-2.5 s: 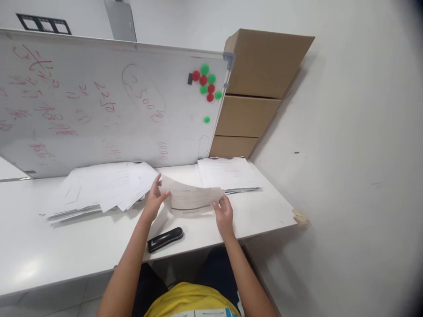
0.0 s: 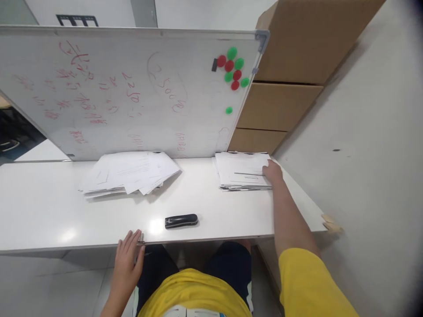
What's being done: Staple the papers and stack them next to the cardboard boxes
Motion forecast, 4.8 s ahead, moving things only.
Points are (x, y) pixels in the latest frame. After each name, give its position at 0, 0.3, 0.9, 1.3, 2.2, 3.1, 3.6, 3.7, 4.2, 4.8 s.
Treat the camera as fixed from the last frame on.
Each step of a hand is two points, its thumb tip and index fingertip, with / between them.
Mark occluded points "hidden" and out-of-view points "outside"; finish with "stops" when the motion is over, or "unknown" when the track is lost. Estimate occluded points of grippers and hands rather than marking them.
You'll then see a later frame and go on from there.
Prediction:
papers with short text paragraphs: (149, 171) (149, 171) (141, 168) (199, 185) (225, 208) (244, 207) (240, 203) (238, 196) (246, 209) (245, 217)
left hand: (142, 248)/(144, 232) (143, 212)/(148, 205) (133, 180)/(135, 182) (203, 206)/(212, 200) (202, 217)/(215, 204) (225, 237)/(238, 227) (219, 213)/(217, 206) (214, 210)/(214, 207) (219, 223)/(225, 222) (214, 230)/(223, 225)
right hand: (264, 163)/(265, 159) (265, 187)/(268, 182) (256, 192)/(258, 188) (213, 194)/(211, 186) (244, 221)/(246, 212) (248, 224)/(244, 215) (254, 220)/(256, 210) (267, 214)/(271, 204) (259, 210)/(262, 203) (264, 215)/(265, 217)

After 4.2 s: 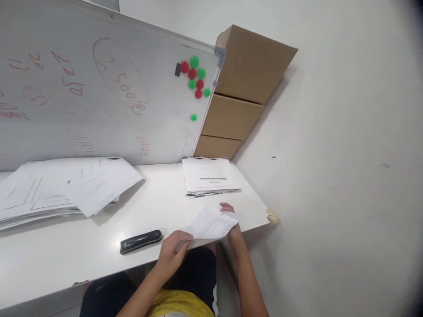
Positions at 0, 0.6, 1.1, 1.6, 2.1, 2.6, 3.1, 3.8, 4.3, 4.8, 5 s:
black stapler: (141, 241) (141, 241) (151, 239) (154, 238) (149, 237) stops
papers with short text paragraphs: (211, 224) (210, 235) (192, 241) (189, 247) (185, 242) (213, 168) (211, 177) stops
papers with sparse text: (106, 185) (106, 185) (106, 185) (106, 185) (106, 185) (106, 185) (106, 185) (185, 239) (168, 235) (196, 215) (183, 208)
left hand: (185, 242)/(191, 240) (179, 253)/(189, 246) (150, 243)/(153, 232) (150, 244)/(157, 231) (144, 244)/(149, 229) (144, 247)/(147, 232) (111, 227)/(107, 212) (143, 260)/(159, 243) (140, 271)/(155, 250) (151, 217)/(158, 207) (158, 224)/(159, 207)
right hand: (223, 221)/(225, 213) (227, 226)/(228, 226) (214, 242)/(213, 236) (212, 244)/(210, 238) (212, 226)/(206, 220) (228, 172)/(224, 168) (217, 183)/(217, 177) unknown

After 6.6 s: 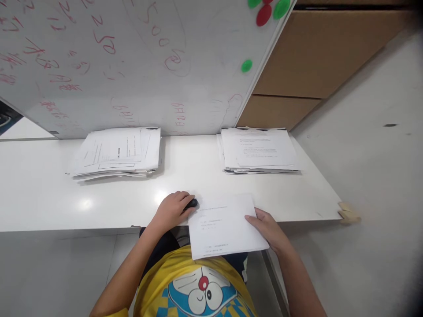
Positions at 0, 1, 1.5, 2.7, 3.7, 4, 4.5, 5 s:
black stapler: (189, 203) (177, 206) stops
papers with sparse text: (226, 225) (262, 149) (268, 145) stops
form papers with a bold title: (118, 151) (118, 151) (118, 151) (114, 149) (227, 212) (246, 212) (258, 208) (255, 213)
left hand: (193, 208)/(194, 198) (146, 182)/(148, 170) (141, 176)/(138, 166) (126, 164)/(130, 156) (212, 226)/(220, 222) (203, 218)/(217, 200) (214, 208)/(223, 198) (223, 215)/(228, 213)
right hand: (243, 215)/(239, 211) (282, 152)/(279, 147) (277, 162)/(286, 153) (265, 178)/(266, 173) (249, 210)/(245, 208) (268, 214)/(264, 206) (277, 206)/(273, 201) (280, 211)/(280, 206)

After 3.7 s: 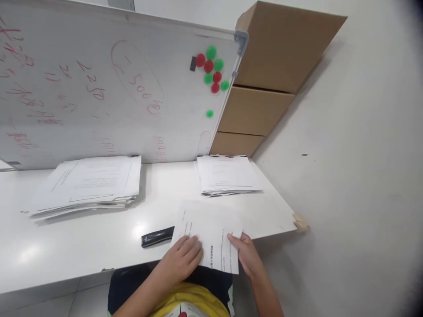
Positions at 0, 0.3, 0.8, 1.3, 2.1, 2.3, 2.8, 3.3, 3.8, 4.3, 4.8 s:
black stapler: (159, 237) (159, 237) (159, 237) (159, 237) (169, 228) (169, 227) (173, 227) (174, 230) (162, 233) stops
form papers with a bold title: (208, 238) (224, 235) (234, 230) (232, 235) (212, 242) (207, 246) (203, 245) (205, 245) (240, 187) (229, 175) (229, 175)
papers with dense text: (93, 180) (93, 180) (93, 180) (93, 180) (93, 180) (93, 180) (93, 180) (93, 180) (93, 180) (93, 180) (100, 175)
left hand: (195, 256)/(202, 250) (186, 248)/(198, 226) (196, 236)/(204, 223) (204, 242)/(209, 238) (170, 231)/(170, 225) (172, 230)/(170, 225) (172, 230)/(180, 222) (172, 234)/(178, 220) (151, 239)/(152, 223) (127, 205)/(125, 192) (100, 185)/(101, 186)
right hand: (227, 233)/(224, 232) (243, 235)/(240, 228) (249, 226)/(247, 222) (253, 232)/(253, 227) (234, 236)/(232, 232) (231, 238)/(228, 233) (227, 234)/(223, 230) (225, 231)/(219, 227) (262, 192)/(259, 190) (247, 183)/(252, 174) (241, 211)/(249, 204)

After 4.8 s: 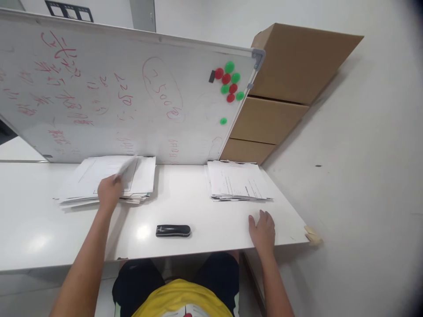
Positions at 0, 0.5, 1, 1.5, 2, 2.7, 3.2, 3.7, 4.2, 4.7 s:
black stapler: (173, 231) (173, 231) (173, 231) (173, 231) (173, 231) (173, 231) (173, 231) (185, 230) stops
papers with dense text: (120, 170) (159, 193) (209, 232) (225, 230) (233, 226) (246, 217) (240, 215) (226, 250) stops
lightly printed white paper: hidden hidden hidden hidden hidden (165, 181) (147, 181) (124, 181) stops
left hand: (120, 179)/(121, 181) (157, 213)/(162, 201) (205, 256)/(218, 245) (211, 259)/(223, 242) (211, 205)/(211, 197) (140, 177)/(141, 171) unknown
right hand: (251, 216)/(259, 210) (223, 228)/(222, 216) (234, 239)/(229, 229) (246, 242)/(241, 237) (265, 229)/(258, 227) (271, 230)/(265, 224) (261, 226)/(257, 221) (247, 248)/(241, 243) (249, 249)/(244, 242) (245, 248)/(240, 243)

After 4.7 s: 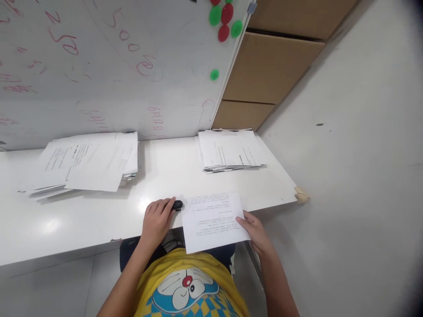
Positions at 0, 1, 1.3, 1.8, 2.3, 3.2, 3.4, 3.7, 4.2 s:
black stapler: (175, 205) (173, 206) (172, 205) (173, 206) (162, 208) (159, 213) stops
papers with dense text: (214, 222) (214, 214) (211, 212) (213, 213) (207, 213) (226, 148) stops
lightly printed white paper: (99, 164) (99, 164) (99, 164) (99, 164) (99, 164) (99, 164) (99, 164) (120, 158) (102, 153)
left hand: (172, 210)/(176, 198) (169, 211)/(178, 198) (168, 211)/(177, 198) (168, 211)/(176, 199) (168, 214)/(178, 198) (128, 195)/(124, 178) (115, 184)/(107, 167) (108, 185)/(118, 169) (93, 168)/(83, 154)
right hand: (237, 216)/(231, 211) (238, 215)/(233, 211) (235, 216)/(230, 210) (241, 213)/(236, 208) (235, 206)/(231, 201) (229, 145)/(238, 134) (201, 167)/(202, 158) (203, 167)/(201, 162) (199, 170)/(194, 169)

